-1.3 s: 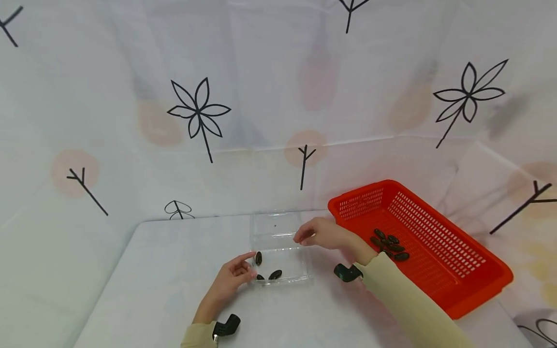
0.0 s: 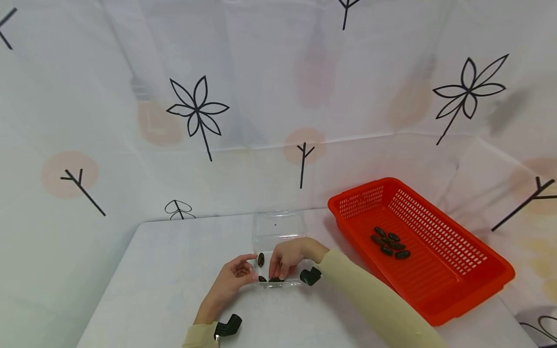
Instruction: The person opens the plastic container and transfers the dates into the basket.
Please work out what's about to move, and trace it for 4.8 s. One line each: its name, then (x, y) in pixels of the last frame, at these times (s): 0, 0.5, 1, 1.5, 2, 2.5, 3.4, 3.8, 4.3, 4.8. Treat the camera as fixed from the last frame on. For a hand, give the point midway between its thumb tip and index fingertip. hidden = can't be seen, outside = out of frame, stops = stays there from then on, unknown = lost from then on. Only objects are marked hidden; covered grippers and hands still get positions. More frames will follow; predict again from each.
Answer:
dark brown date: (275, 280) (278, 281) (278, 279) (277, 278) (278, 268) (286, 259) (316, 239) (341, 229) (380, 228) (393, 229)
right hand: (284, 280) (284, 282) (285, 281) (283, 280) (282, 268) (290, 258) (323, 237) (348, 227) (388, 225) (402, 227)

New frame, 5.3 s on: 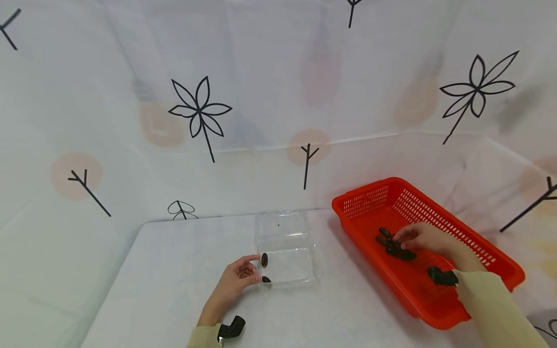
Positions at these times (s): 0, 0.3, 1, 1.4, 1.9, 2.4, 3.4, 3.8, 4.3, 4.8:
dark brown date: (265, 260) (265, 260) (265, 260) (265, 260) (265, 260) (265, 260) (265, 260) (265, 260) (275, 279) (280, 281)
right hand: (407, 245) (409, 246) (403, 236) (390, 232) (368, 233) (346, 234) (290, 251) (278, 260) (282, 279) (288, 284)

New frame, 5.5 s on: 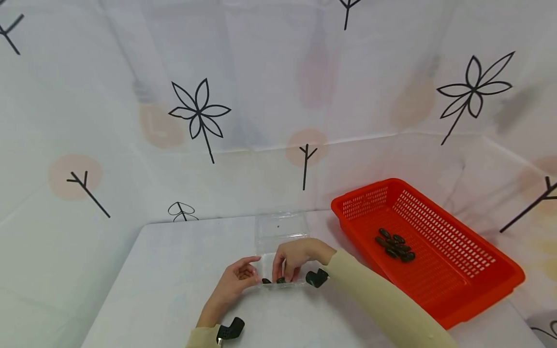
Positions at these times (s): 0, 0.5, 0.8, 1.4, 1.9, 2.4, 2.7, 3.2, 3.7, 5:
dark brown date: (282, 280) (284, 268) (292, 261) (317, 247) (351, 237) (395, 232) (399, 230) (403, 232) (409, 234) (411, 245)
right hand: (288, 283) (289, 268) (296, 262) (324, 247) (359, 237) (403, 233) (408, 230) (411, 231) (419, 233) (401, 223)

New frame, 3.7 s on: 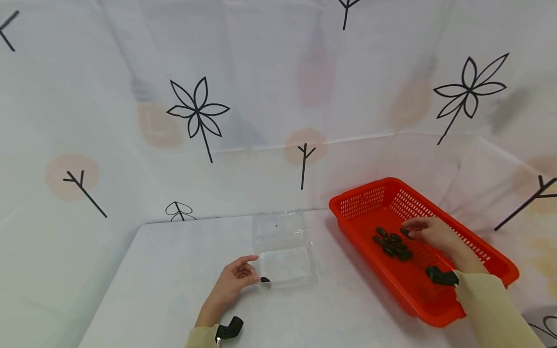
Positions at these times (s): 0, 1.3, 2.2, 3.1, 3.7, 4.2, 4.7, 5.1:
right hand: (416, 232) (398, 222) (327, 238) (277, 262) (275, 279) (276, 283) (276, 282) (279, 275)

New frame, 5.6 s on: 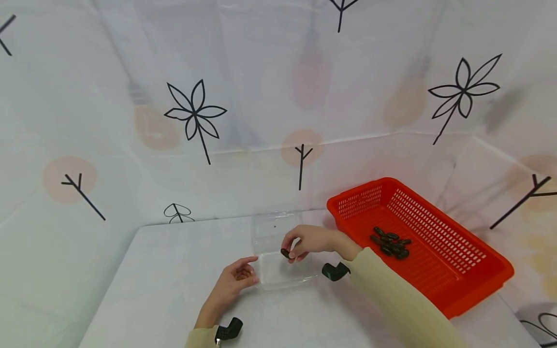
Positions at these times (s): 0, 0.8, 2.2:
dark brown date: (286, 254) (368, 229) (395, 224)
right hand: (295, 256) (376, 231) (407, 225)

